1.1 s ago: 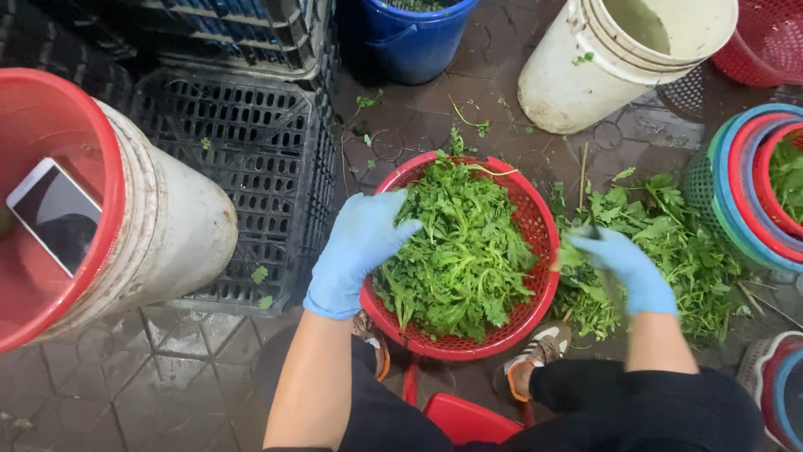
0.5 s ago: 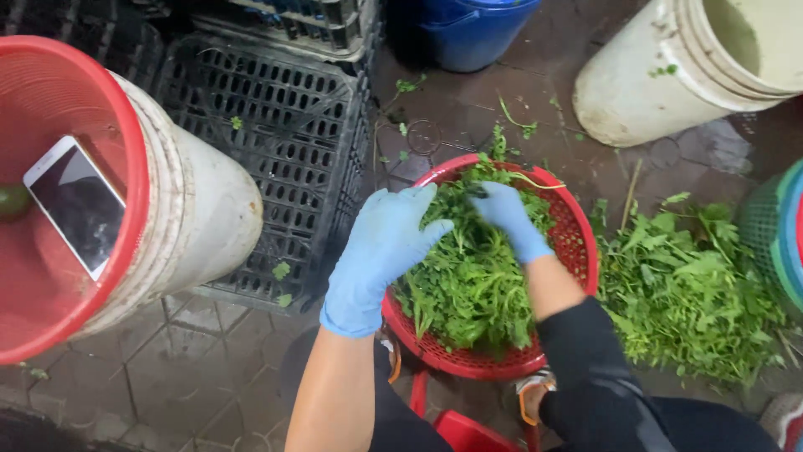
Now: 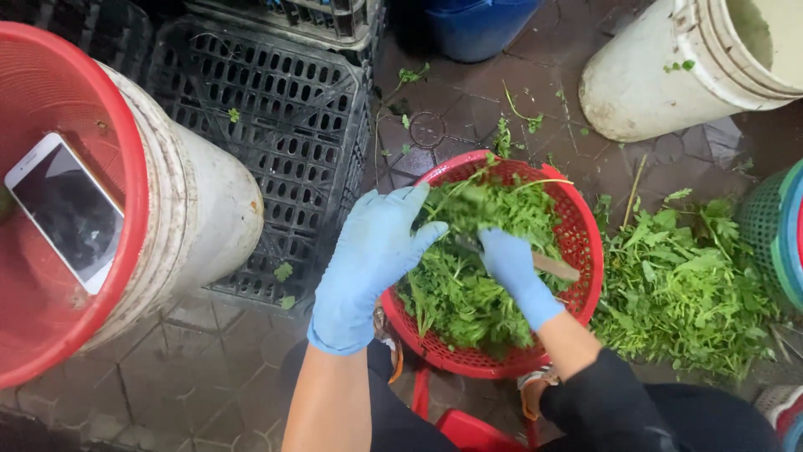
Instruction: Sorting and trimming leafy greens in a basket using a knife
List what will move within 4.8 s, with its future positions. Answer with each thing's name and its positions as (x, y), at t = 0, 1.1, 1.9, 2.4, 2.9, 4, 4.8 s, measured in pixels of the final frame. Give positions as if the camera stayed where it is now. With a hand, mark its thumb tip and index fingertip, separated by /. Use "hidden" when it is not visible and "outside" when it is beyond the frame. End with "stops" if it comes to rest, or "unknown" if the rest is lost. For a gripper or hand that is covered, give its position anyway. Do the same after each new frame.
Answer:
knife with dark handle: (533, 259) (579, 318) hidden hidden (529, 310) (549, 361) (567, 357)
left hand: (440, 226)/(427, 186) (463, 243)/(452, 206) (454, 246)/(443, 211) (461, 245)/(449, 210) (465, 250)/(455, 214) (542, 283)/(537, 274) (536, 293)/(529, 291)
right hand: (481, 251)/(485, 245) (522, 318)/(519, 295) (495, 251)/(504, 243) (491, 270)/(516, 269) (483, 281)/(492, 275) (561, 302)/(559, 278) (574, 303)/(573, 294)

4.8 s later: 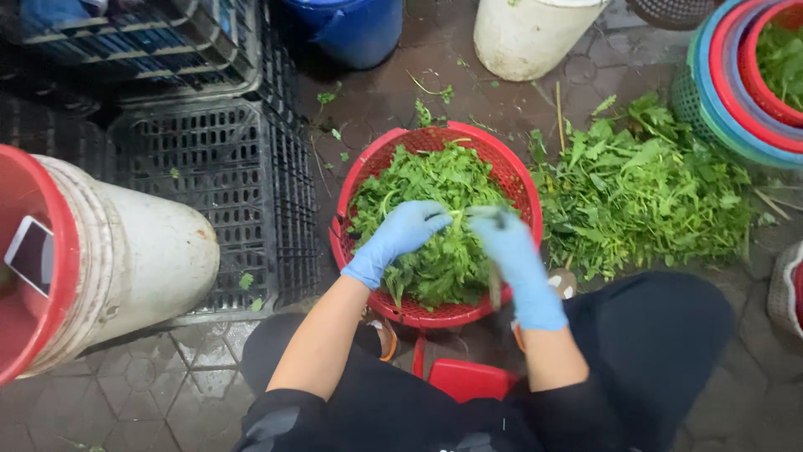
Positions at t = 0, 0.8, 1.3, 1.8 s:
knife with dark handle: (496, 266) (494, 255) (484, 253) (513, 257)
leafy green sprig with pale stem: (452, 229) (461, 222) (453, 218) (488, 226)
left hand: (449, 220)/(448, 224) (462, 219)/(448, 190) (451, 217)/(449, 233) (487, 243)/(477, 220)
right hand: (479, 216)/(484, 211) (505, 204)/(498, 203) (494, 208)/(473, 207) (539, 200)/(535, 203)

